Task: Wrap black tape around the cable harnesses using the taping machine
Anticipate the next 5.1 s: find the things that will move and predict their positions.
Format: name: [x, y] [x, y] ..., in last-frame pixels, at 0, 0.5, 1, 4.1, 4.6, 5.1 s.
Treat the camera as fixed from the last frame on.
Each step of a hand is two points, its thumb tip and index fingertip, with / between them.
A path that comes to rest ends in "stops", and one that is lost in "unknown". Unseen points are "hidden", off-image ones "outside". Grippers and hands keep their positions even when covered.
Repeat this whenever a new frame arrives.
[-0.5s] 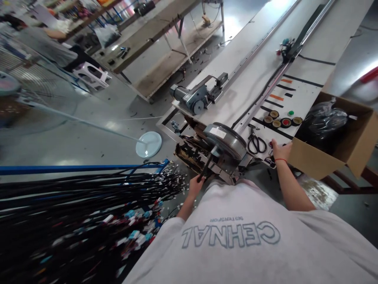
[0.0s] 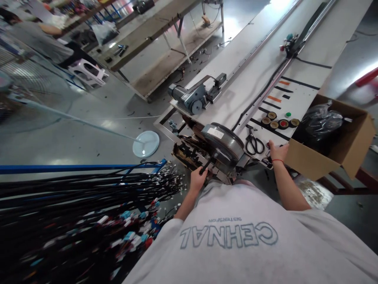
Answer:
black cable harness with connectors: [245, 114] [244, 117] [248, 112] [259, 105] stops
left hand: [207, 168]/[205, 174] [209, 162]/[210, 170] [213, 161]/[211, 167] unknown

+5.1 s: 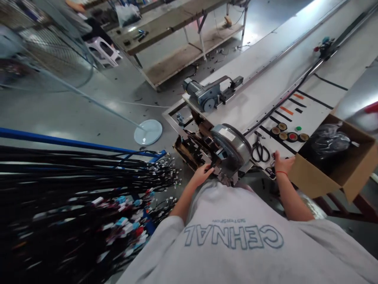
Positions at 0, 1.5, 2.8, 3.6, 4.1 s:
black cable harness with connectors: [267, 115] [274, 106] [276, 107] [282, 99] [282, 99]
left hand: [214, 167]/[213, 166] [198, 183]/[195, 188] [204, 176]/[207, 178] [205, 169]/[208, 179] [214, 161]/[216, 165]

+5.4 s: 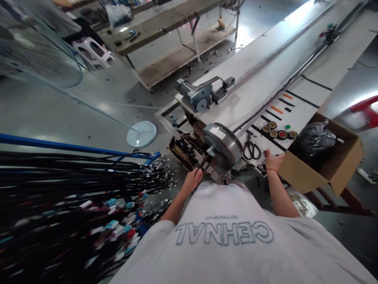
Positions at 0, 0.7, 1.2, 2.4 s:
black cable harness with connectors: [275, 96] [276, 94] [278, 91] [284, 93]
left hand: [201, 169]/[200, 178] [199, 180]/[197, 182] [204, 166]/[205, 169] [219, 149]/[212, 154]
right hand: [267, 150]/[284, 154] [267, 149]/[283, 153] [267, 150]/[283, 153] [206, 117]/[215, 128]

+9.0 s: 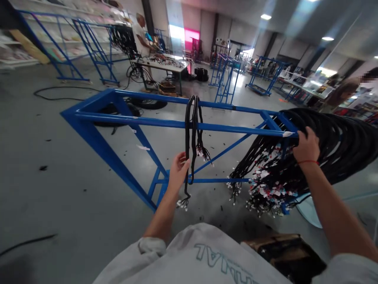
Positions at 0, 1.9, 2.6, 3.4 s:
black cable harness with connectors: hidden [243, 205] outside outside
left hand: [191, 158]/[187, 153] [352, 277]/outside outside outside
right hand: [298, 142]/[301, 130] outside unknown

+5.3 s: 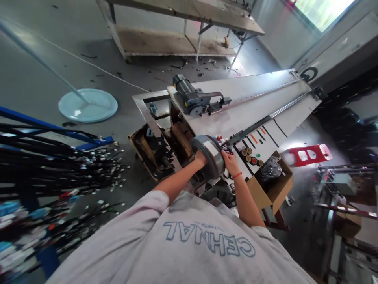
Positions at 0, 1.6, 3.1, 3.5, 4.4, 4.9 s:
black cable harness with connectors: [221, 144] [164, 174] [167, 183] [191, 167] [183, 171] [185, 171]
right hand: [222, 152]/[223, 162] [248, 136]/[245, 134] [244, 160]/[248, 157] [239, 168]/[243, 167] [242, 170]/[253, 175] [243, 170]/[252, 176]

